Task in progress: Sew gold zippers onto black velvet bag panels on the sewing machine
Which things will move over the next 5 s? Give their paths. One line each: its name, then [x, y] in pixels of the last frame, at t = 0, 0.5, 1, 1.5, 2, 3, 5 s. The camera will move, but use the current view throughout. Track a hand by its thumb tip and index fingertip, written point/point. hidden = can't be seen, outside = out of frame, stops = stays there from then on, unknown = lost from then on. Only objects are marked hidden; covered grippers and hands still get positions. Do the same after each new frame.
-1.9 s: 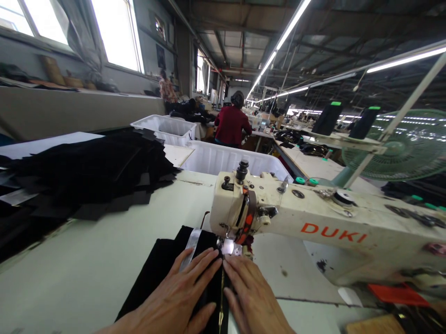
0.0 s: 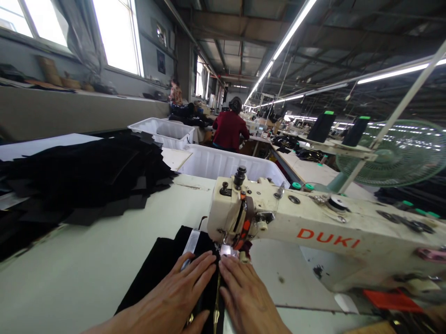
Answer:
black velvet panel with white label: [176, 289] [176, 286] [177, 285] [177, 287] [165, 298] [158, 329] [174, 277]
gold zipper on black tape: [217, 301] [217, 296] [218, 297] [218, 295] [218, 311] outside [219, 291]
left hand: [198, 312]/[218, 270] [199, 308]/[222, 268] [194, 308]/[220, 267] [194, 310]/[221, 269] [199, 330]/[220, 276] outside outside/[232, 329]
right hand: [221, 285]/[216, 264] [222, 283]/[218, 261] [222, 281]/[218, 259] [225, 284]/[219, 259] [230, 290]/[219, 263] outside [237, 275]/[216, 263]

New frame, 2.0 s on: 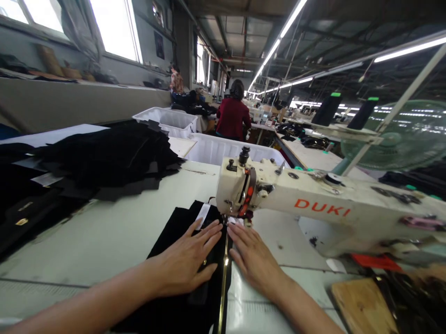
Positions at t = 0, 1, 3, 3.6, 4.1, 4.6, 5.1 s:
black velvet panel with white label: [183, 258] [178, 282] [188, 241] [190, 242] stops
gold zipper on black tape: [226, 268] [227, 283] [226, 254] [227, 257] [225, 255] [225, 249] [222, 248]
left hand: [211, 279]/[227, 242] [190, 329]/[218, 293] [212, 289]/[238, 277] [211, 322]/[236, 264] [212, 333]/[235, 269] [215, 330]/[237, 273] [213, 328]/[236, 275]
right hand: [235, 254]/[226, 233] outside [241, 243]/[223, 234] [238, 233]/[231, 230] [237, 228]/[236, 232] [234, 227]/[238, 227] [232, 213]/[236, 210]

